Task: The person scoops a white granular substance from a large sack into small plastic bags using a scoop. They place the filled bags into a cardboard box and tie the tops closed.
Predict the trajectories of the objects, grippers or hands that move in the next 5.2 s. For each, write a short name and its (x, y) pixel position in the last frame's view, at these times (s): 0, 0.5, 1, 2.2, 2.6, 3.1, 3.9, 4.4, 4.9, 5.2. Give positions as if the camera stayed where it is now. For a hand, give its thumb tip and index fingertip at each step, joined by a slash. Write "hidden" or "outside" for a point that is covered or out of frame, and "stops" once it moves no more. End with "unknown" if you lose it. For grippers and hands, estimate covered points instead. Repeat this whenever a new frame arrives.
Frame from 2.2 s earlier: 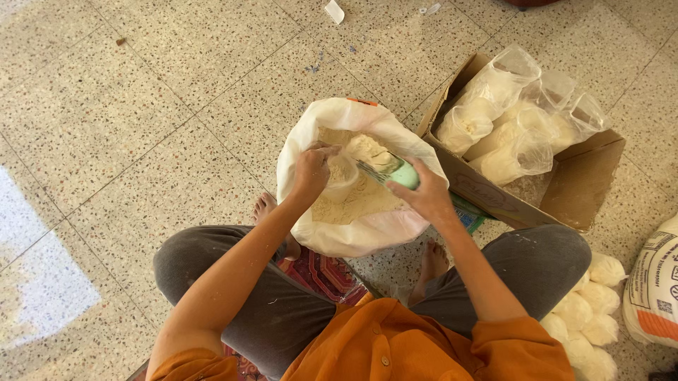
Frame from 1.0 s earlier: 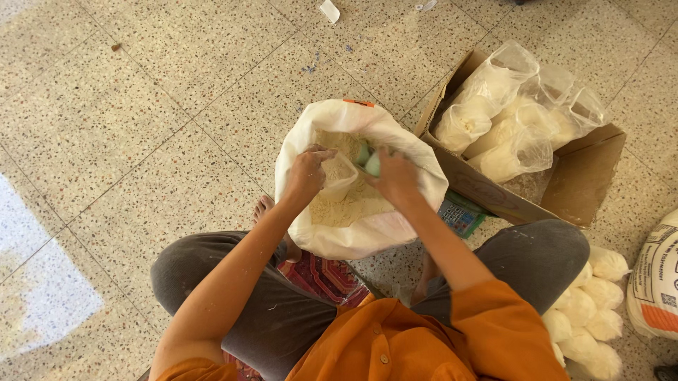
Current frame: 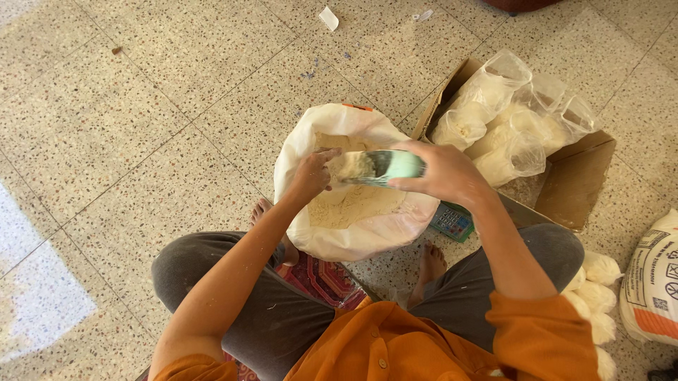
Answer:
green bottle scoop: (386, 166) (383, 160) (374, 197) stops
clear plastic flour bag: (341, 174) (341, 178) (339, 177) (585, 141) (561, 182) (540, 171) (539, 171) (553, 175) (558, 171) (558, 171)
left hand: (325, 172)/(341, 151) (323, 171)/(339, 151) (319, 173)/(339, 153) (586, 119)/(644, 124) (570, 177)/(593, 163) (540, 159)/(551, 141) (552, 155)/(562, 139) (479, 130)/(491, 111) (374, 188)/(386, 166) (371, 202)/(384, 179)
right hand: (393, 188)/(396, 149) (390, 181)/(391, 153) (349, 167)/(357, 174) outside/(676, 135) (631, 168)/(625, 177) (593, 160)/(603, 146) (590, 177)/(574, 167) (589, 164)/(589, 153) (455, 189)/(442, 180) (512, 159)/(510, 154)

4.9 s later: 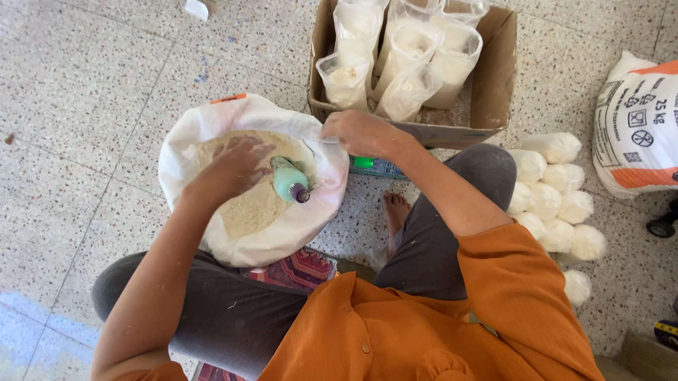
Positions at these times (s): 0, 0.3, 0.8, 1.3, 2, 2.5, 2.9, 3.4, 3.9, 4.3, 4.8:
clear plastic flour bag: hidden hidden hidden hidden (433, 255) (449, 259) (497, 218) (365, 187) (361, 155) (329, 191) (337, 209)
blue and white packet of plastic bags: hidden hidden (468, 264) (468, 264) (464, 263) (449, 272) (467, 206) (280, 218) (304, 267) (257, 289) (257, 289)
left hand: (269, 172)/(272, 146) (272, 186)/(277, 158) (271, 177)/(274, 169) (267, 195)/(277, 170) (268, 197)/(275, 171) (283, 188)/(291, 162) (273, 179)/(282, 150) (290, 205)/(293, 163) (296, 258)/(308, 243) (317, 241)/(318, 220) (295, 229)/(299, 227)
right hand: (341, 137)/(326, 134) (362, 86)/(358, 82) (278, 171)/(267, 158) (455, 216)/(462, 201) (435, 247)/(436, 240) (450, 265)/(466, 255) (496, 207)/(500, 193) (361, 179)/(355, 148) (355, 148)/(356, 131) (327, 184)/(330, 169) (373, 177)/(381, 164)

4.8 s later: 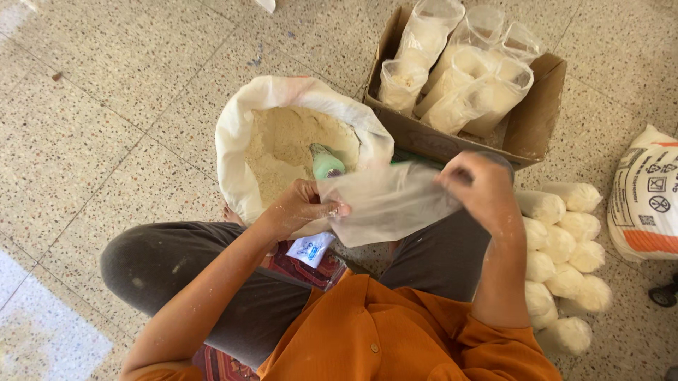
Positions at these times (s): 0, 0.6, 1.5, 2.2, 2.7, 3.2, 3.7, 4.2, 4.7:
clear plastic flour bag: (387, 201) (411, 216) (406, 281) (395, 198) (375, 177) (341, 152) (330, 137) (319, 162) (303, 127)
left hand: (341, 210)/(344, 209) (339, 206)/(346, 194) (352, 208)/(361, 179) (332, 192)/(342, 192) (324, 189)/(329, 173) (340, 189)/(326, 186) (315, 162)/(309, 169) (307, 158)/(297, 135) (290, 138)/(283, 109)
right hand: (431, 178)/(440, 169) (463, 215)/(459, 209) (418, 274)/(417, 276) (417, 157)/(405, 167) (415, 147)/(408, 132) (326, 185)/(335, 183) (346, 155)/(350, 144) (340, 170)/(330, 135) (308, 104)/(315, 72)

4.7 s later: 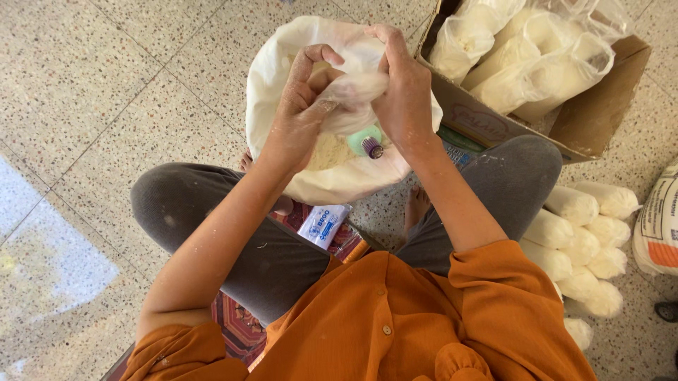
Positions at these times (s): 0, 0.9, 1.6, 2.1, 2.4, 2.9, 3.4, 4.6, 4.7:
green bottle scoop: (364, 140) (364, 140) (357, 119) (306, 98) (317, 98) (324, 117) (315, 127) (327, 137) (328, 137)
clear plastic flour bag: (352, 95) (320, 45) (312, 138) (242, 116) (247, 120) (310, 155) hidden hidden hidden
open white flour sack: (341, 111) (341, 111) (343, 116) (327, 119) (326, 119) (346, 113) (342, 129) (357, 136) (355, 134)
left hand: (336, 106)/(335, 72) (280, 33)/(300, 29) (362, 151)/(381, 140) (308, 112)/(294, 94) (312, 111)/(305, 92) (318, 129)/(316, 106) (304, 136)/(305, 121) (317, 156)/(322, 136) (316, 156)/(321, 137)
right hand: (360, 68)/(377, 31) (383, 87)/(399, 53) (414, 112)/(430, 102) (358, 111)/(377, 101) (341, 111)/(357, 94) (415, 107)/(444, 55) (337, 99)/(350, 96) (316, 120)/(313, 117) (313, 119)/(307, 115)

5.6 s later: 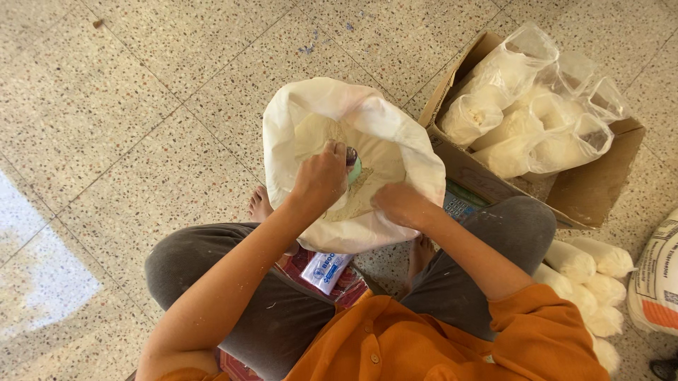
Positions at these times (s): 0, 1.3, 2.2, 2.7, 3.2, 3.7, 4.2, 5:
green bottle scoop: (353, 164) (362, 176) (338, 172) (411, 185) (376, 164) (411, 163) (339, 138) (378, 158)
clear plastic flour bag: hidden (349, 134) (352, 138) (356, 150) (363, 165) (339, 161) (321, 155) (331, 169)
left hand: (350, 167)/(338, 155) (333, 132)/(341, 119) (332, 132)/(350, 117) (336, 149)/(356, 127) (355, 159)/(369, 139) (322, 150)/(322, 153) (306, 154)/(312, 142) (315, 170)/(331, 147)
right hand: (382, 199)/(366, 196) (364, 195)/(370, 161) (332, 185)/(341, 154) (422, 216)/(422, 164) (388, 189)/(389, 158) (420, 194)/(433, 146) (334, 156)/(351, 124) (383, 182)/(396, 148)

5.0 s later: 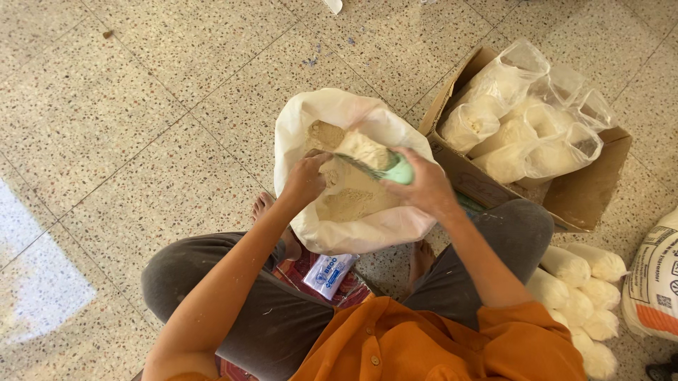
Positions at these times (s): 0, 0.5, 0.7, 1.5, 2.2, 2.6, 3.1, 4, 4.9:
green bottle scoop: (377, 163) (365, 170) (344, 176) (363, 171) (359, 157) (405, 166) (354, 163) (393, 182) (393, 182)
clear plastic flour bag: (332, 175) (349, 172) (338, 188) (330, 169) (333, 171) (341, 165) (343, 169) (334, 169) (373, 154)
left hand: (316, 176)/(332, 154) (331, 177)/(349, 147) (330, 176)/(341, 145) (315, 174)/(329, 151) (319, 178)/(332, 149) (331, 170)/(345, 141) (351, 167)/(353, 150) (327, 162)/(332, 137) (357, 110)/(348, 127)
right hand: (382, 186)/(393, 154) (373, 194)/(365, 159) (362, 188)/(346, 162) (357, 184)/(369, 155) (354, 174)/(369, 146) (407, 189)/(418, 149) (363, 186)/(360, 155) (335, 187)/(334, 165) (410, 157)/(412, 153)

